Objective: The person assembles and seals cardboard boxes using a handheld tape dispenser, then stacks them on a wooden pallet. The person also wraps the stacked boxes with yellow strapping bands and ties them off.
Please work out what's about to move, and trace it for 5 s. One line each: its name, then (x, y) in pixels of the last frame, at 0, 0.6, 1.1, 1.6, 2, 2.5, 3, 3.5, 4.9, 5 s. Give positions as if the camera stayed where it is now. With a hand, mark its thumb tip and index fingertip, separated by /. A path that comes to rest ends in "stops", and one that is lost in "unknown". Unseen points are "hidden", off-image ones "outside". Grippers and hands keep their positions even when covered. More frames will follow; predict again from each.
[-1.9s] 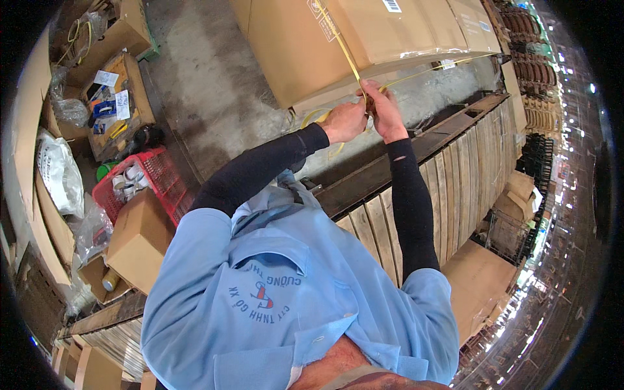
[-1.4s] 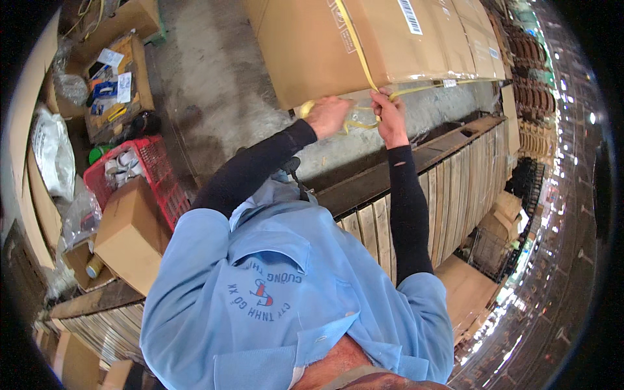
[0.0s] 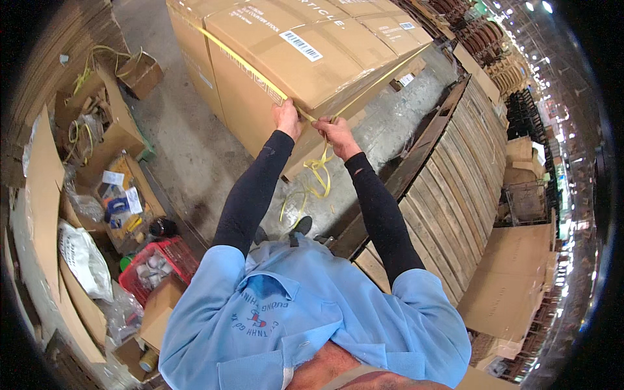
yellow strapping band: (308, 118) (306, 119) (289, 153) (299, 143) (302, 120) (294, 123) (290, 130) (294, 122) (326, 142) (320, 136)
left hand: (290, 96)/(288, 99) (283, 90)/(284, 94) (270, 109)/(271, 115) (306, 118)/(295, 127) (302, 124)/(293, 129) (293, 120)/(288, 127) (289, 139)/(282, 136) (307, 148)/(305, 143) (205, 242)/(202, 238) (210, 246)/(204, 237)
right hand: (315, 124)/(318, 127) (311, 125)/(317, 121) (317, 139)/(315, 140) (293, 150)/(294, 155) (273, 158)/(277, 152) (309, 122)/(296, 131) (298, 124)/(303, 127) (299, 128)/(304, 126) (323, 127)/(331, 128) (319, 120)/(328, 122)

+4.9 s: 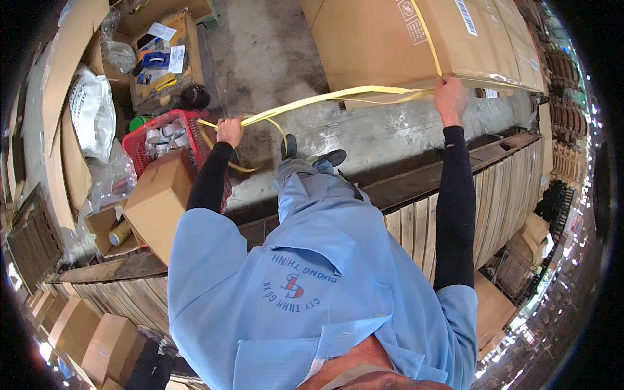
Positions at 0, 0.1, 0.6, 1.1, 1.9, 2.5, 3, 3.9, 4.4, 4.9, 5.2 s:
yellow strapping band: (429, 92) (428, 83) (434, 75) (431, 61) (476, 28) (480, 3) (466, 17) (461, 15) outside outside outside
left hand: (241, 126)/(240, 121) (246, 132)/(242, 120) (407, 61)/(410, 63) (427, 56)/(437, 62) (465, 19)/(470, 22) outside (470, 17)/(464, 15) (462, 21)/(463, 22) (454, 10)/(458, 14) outside/(453, 1) outside
right hand: (436, 77)/(440, 83) (435, 69)/(440, 75) (429, 73)/(429, 78) (428, 67)/(429, 73) (478, 40)/(477, 45) (504, 60)/(497, 60) (520, 108)/(522, 106) (524, 9)/(522, 5) outside (465, 7)/(465, 6) (458, 5)/(459, 4)

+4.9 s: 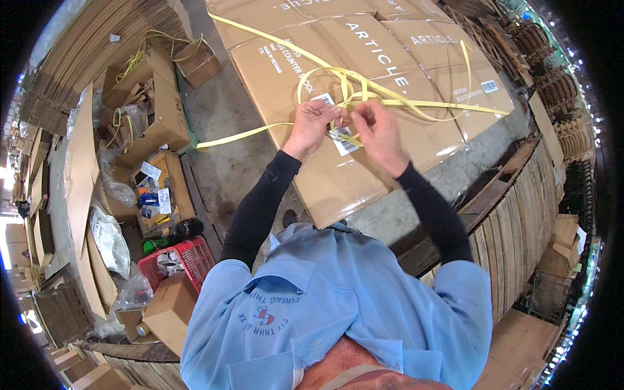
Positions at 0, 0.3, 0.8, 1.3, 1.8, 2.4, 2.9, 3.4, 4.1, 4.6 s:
yellow strapping band: (351, 99) (346, 100) (356, 106) (355, 121) (351, 151) (347, 176) (343, 186) (340, 190) (327, 220) (329, 222)
left hand: (338, 110)/(339, 113) (333, 107)/(331, 104) (345, 111)/(346, 113) (350, 121)/(341, 124) (360, 151)/(350, 144) (309, 61)/(310, 55) (252, 160)/(244, 154) (341, 175)/(350, 174) (325, 189)/(331, 192) (320, 205)/(329, 194)
right hand: (354, 112)/(356, 108) (347, 113)/(352, 108) (358, 140)/(364, 142) (387, 187)/(395, 189) (336, 281)/(336, 275) (334, 255)/(332, 260) (328, 249)/(326, 256) (329, 263)/(326, 272) (319, 307)/(309, 311) (319, 298)/(310, 304)

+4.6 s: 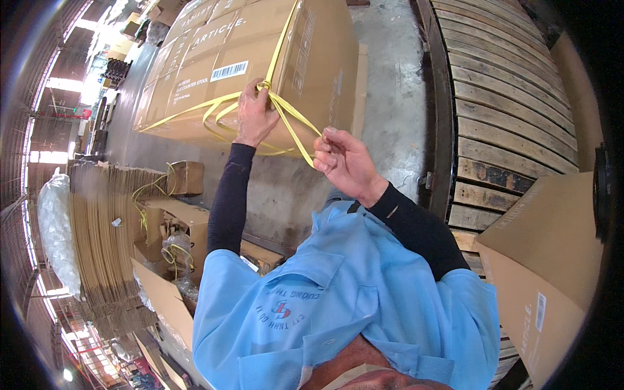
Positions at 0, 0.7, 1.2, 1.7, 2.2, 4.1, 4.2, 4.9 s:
yellow strapping band: (266, 89) (264, 96) (272, 104) (287, 118) (291, 128) (153, 136) (153, 136) hidden
left hand: (277, 104)/(268, 90) (273, 110)/(257, 99) (271, 111)/(261, 108) (285, 127)/(277, 126) (260, 148)/(246, 146) (218, 228)/(219, 230) (214, 227)/(216, 229) (181, 269)/(181, 274)
right hand: (329, 129)/(329, 141) (337, 154)/(338, 156) (350, 173)/(350, 174) (359, 182)/(358, 186) (388, 161)/(378, 161) (187, 83)/(192, 71) (178, 89)/(183, 77) (161, 153)/(163, 149)

